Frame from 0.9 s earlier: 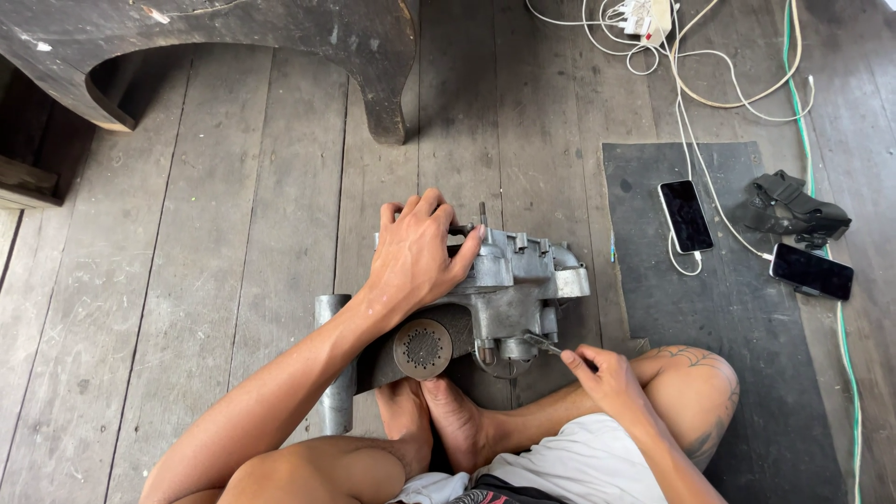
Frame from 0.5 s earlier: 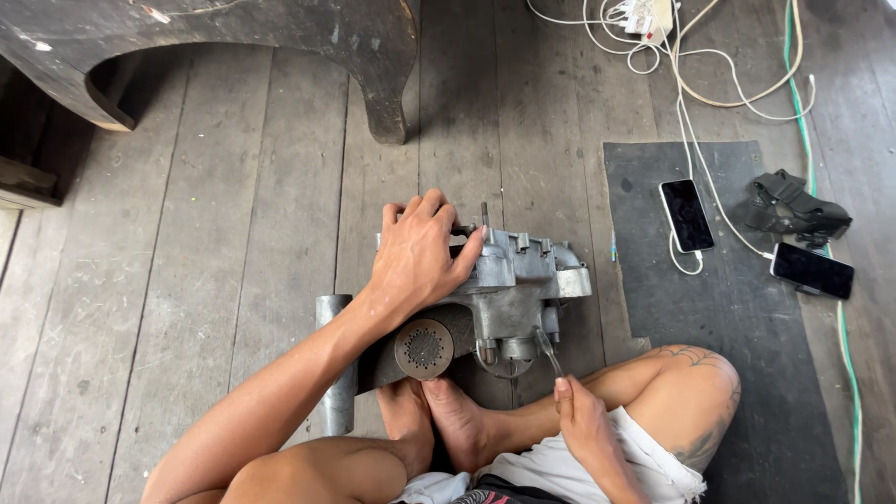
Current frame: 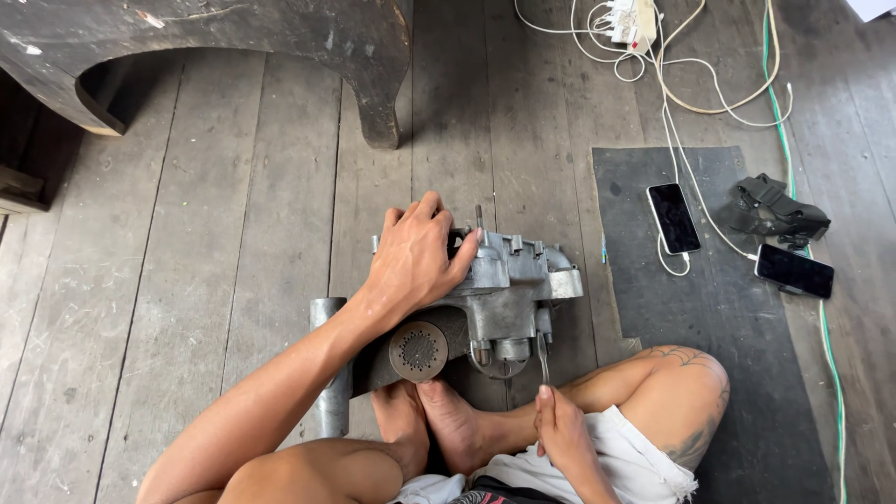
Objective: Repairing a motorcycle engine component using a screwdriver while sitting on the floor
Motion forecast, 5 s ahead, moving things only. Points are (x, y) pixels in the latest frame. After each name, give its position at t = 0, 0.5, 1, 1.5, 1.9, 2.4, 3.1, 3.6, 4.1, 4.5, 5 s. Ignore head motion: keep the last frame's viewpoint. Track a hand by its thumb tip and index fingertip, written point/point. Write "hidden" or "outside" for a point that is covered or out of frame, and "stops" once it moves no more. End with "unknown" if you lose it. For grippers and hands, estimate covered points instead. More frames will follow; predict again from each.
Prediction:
metal hand tool with blue handle: (545, 382) (542, 374) (535, 391) (541, 368) (537, 376) (536, 387) (537, 377) (536, 379) (536, 402) stops
right hand: (546, 385)/(540, 412) (543, 365)/(532, 394) (536, 382)/(523, 410) (541, 357)/(529, 388) (539, 365)/(527, 396) (538, 373)/(525, 403) (538, 361)/(525, 392) (540, 365)/(526, 397) (538, 383)/(528, 417) stops

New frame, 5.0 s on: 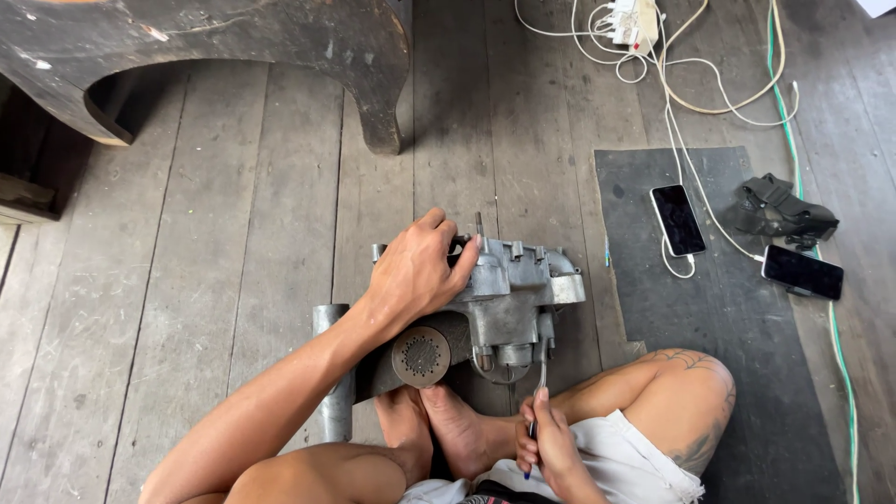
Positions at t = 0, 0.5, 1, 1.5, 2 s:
metal hand tool with blue handle: (539, 405) (541, 382) (538, 393) (539, 408) (539, 403)
right hand: (542, 384)/(529, 417) (544, 364)/(532, 398) (541, 379)/(526, 413) stops

